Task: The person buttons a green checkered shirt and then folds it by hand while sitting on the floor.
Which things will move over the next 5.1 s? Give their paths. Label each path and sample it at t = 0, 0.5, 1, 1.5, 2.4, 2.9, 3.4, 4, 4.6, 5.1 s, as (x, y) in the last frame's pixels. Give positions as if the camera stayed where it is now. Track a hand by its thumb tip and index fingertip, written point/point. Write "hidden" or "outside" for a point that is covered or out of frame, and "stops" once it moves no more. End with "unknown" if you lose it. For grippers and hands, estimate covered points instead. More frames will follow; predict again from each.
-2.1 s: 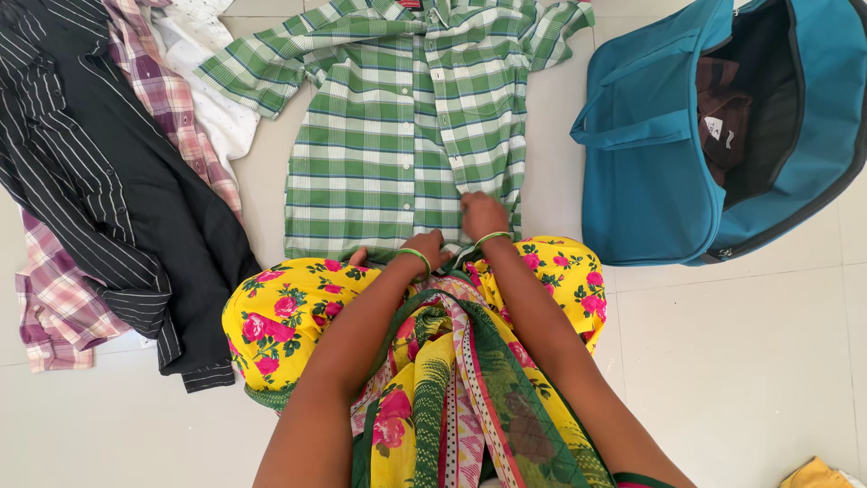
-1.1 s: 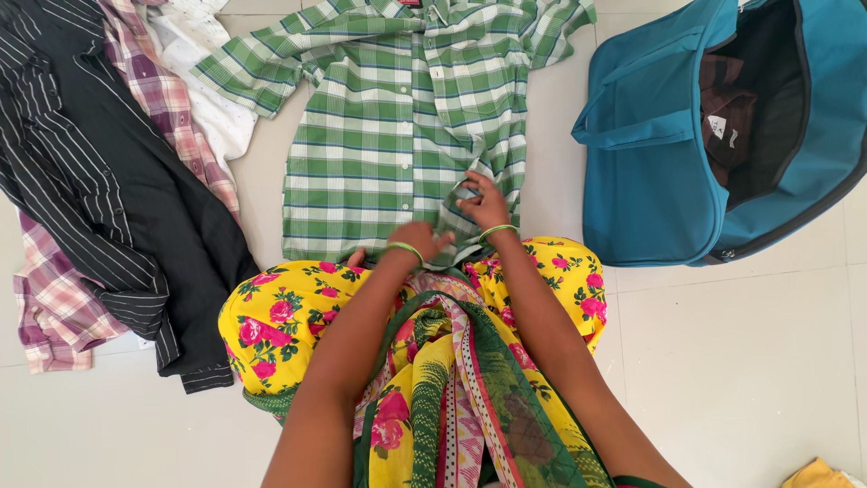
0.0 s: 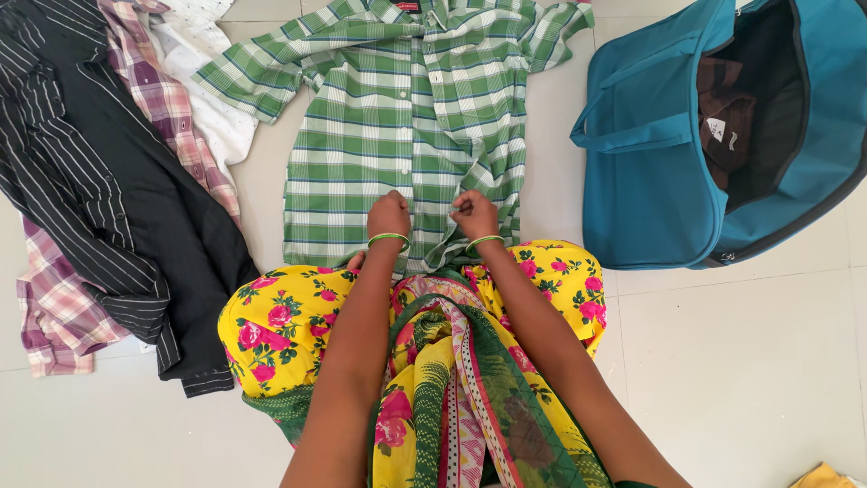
left hand: (403, 207)/(402, 206) (420, 224)/(416, 221) (431, 217)/(427, 214) (434, 219)/(432, 215) (435, 218)/(432, 216) (433, 219)/(432, 217) (439, 219)/(427, 215) (432, 221)/(417, 208) (430, 220)/(416, 209) (427, 227)/(414, 210)
right hand: (452, 214)/(460, 206) (465, 221)/(479, 205) (452, 223)/(463, 206) (442, 228)/(452, 208) (442, 225)/(451, 206) (444, 221)/(452, 207) (440, 226)/(449, 210) (436, 229)/(445, 211) (439, 225)/(446, 209) (438, 232)/(441, 215)

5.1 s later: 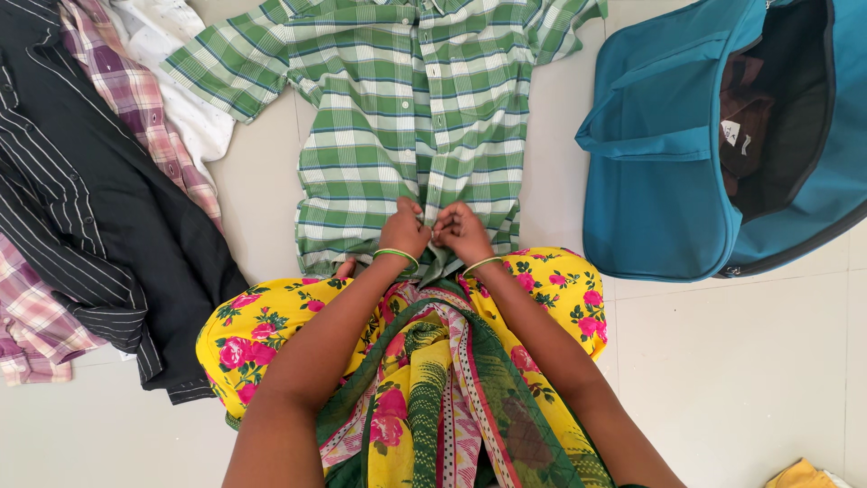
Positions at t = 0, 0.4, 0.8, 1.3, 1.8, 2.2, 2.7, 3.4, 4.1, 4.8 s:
left hand: (427, 229)/(413, 211) (414, 200)/(414, 184) (412, 206)/(410, 195) (413, 199)/(409, 196) (411, 201)/(409, 197) (415, 210)/(412, 206) (421, 203)/(418, 199) stops
right hand: (438, 236)/(441, 217) (442, 204)/(437, 190) (426, 203)/(429, 196) (430, 201)/(436, 190) (439, 204)/(438, 187) (440, 206)/(434, 194) (447, 198)/(454, 190) (446, 203)/(462, 188) (441, 205)/(454, 188) (438, 208)/(451, 190)

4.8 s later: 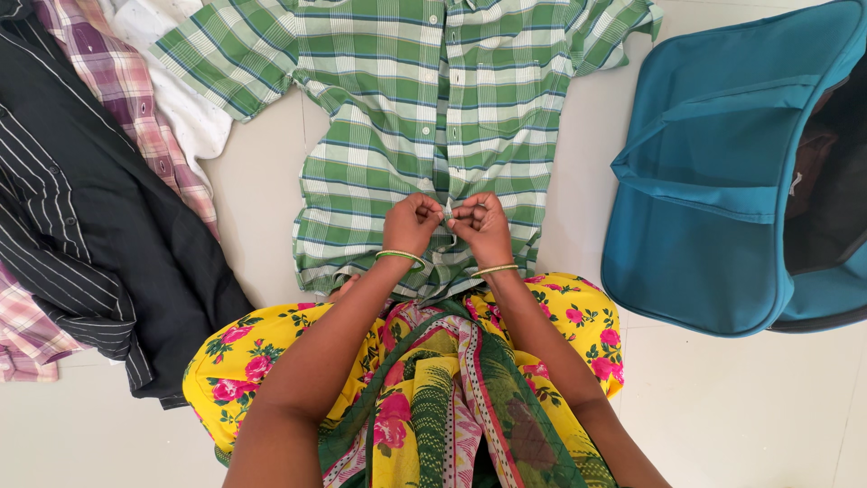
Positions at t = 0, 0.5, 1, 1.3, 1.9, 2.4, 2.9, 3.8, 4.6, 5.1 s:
left hand: (441, 215)/(436, 212) (442, 211)/(437, 210) (441, 216)/(425, 204) (439, 216)/(421, 203) (437, 216)/(420, 205) (428, 231)/(415, 209) (419, 218)/(421, 189) (426, 218)/(419, 208) (434, 209)/(431, 204) (435, 207)/(433, 202)
right hand: (451, 222)/(467, 204) (452, 220)/(464, 206) (442, 224)/(454, 212) (439, 225)/(453, 214) (445, 221)/(459, 204) (441, 235)/(441, 222) (444, 210)/(439, 186) (444, 222)/(452, 213) (445, 214)/(449, 211) (445, 212)/(447, 208)

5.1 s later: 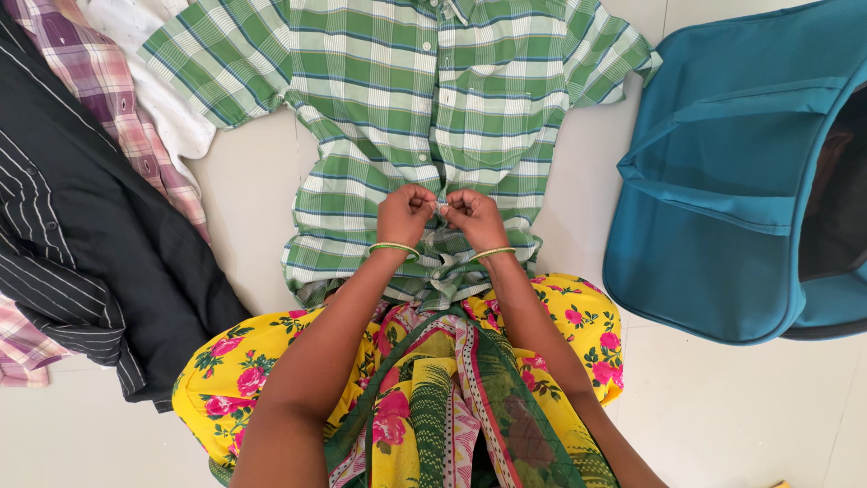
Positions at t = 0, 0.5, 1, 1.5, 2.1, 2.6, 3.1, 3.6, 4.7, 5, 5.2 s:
left hand: (432, 204)/(430, 199) (431, 204)/(428, 199) (436, 202)/(421, 194) (431, 202)/(414, 190) (428, 212)/(412, 190) (425, 213)/(416, 194) (424, 212)/(418, 198) (423, 202)/(424, 177) (416, 216)/(417, 180) (415, 220)/(418, 189) (415, 222)/(417, 191)
right hand: (442, 209)/(444, 205) (447, 210)/(443, 204) (439, 211)/(441, 207) (441, 205)/(441, 206) (443, 210)/(447, 204) (434, 215)/(434, 202) (434, 214)/(434, 204) (443, 206)/(434, 180) (438, 212)/(425, 177) (437, 214)/(426, 182) (436, 212)/(427, 184)

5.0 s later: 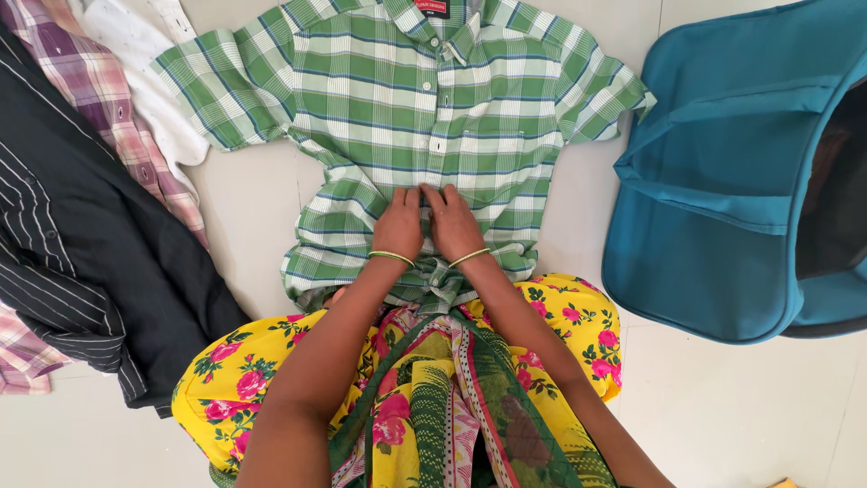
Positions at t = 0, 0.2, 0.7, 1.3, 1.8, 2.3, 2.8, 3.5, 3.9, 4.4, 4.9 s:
left hand: (412, 221)/(415, 190) (413, 224)/(414, 192) (421, 217)/(418, 205) (421, 213)/(418, 204) (421, 210)/(417, 200) (423, 207)/(419, 205) (425, 200)/(420, 197) stops
right hand: (434, 215)/(423, 183) (433, 213)/(423, 185) (422, 215)/(432, 201) (439, 214)/(446, 191) (440, 211)/(444, 205) stops

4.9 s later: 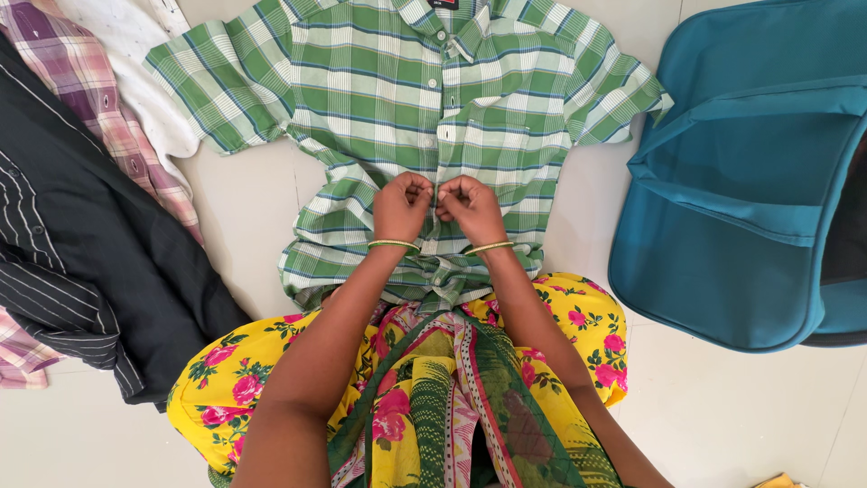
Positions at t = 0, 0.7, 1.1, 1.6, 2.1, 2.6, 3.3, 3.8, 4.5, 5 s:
left hand: (430, 190)/(427, 188) (432, 190)/(418, 183) (430, 188)/(416, 185) (431, 185)/(418, 182) (433, 193)/(424, 164) (426, 205)/(429, 174) (427, 229)/(429, 195) (433, 234)/(433, 221) (432, 187)/(429, 183) (429, 187)/(424, 184)
right hand: (443, 194)/(441, 195) (435, 202)/(441, 198) (433, 201)/(440, 197) (443, 187)/(446, 184) (454, 187)/(451, 164) (452, 206)/(438, 183) (456, 226)/(441, 210) (439, 212)/(434, 194) (457, 188)/(472, 178) (456, 182)/(472, 172)

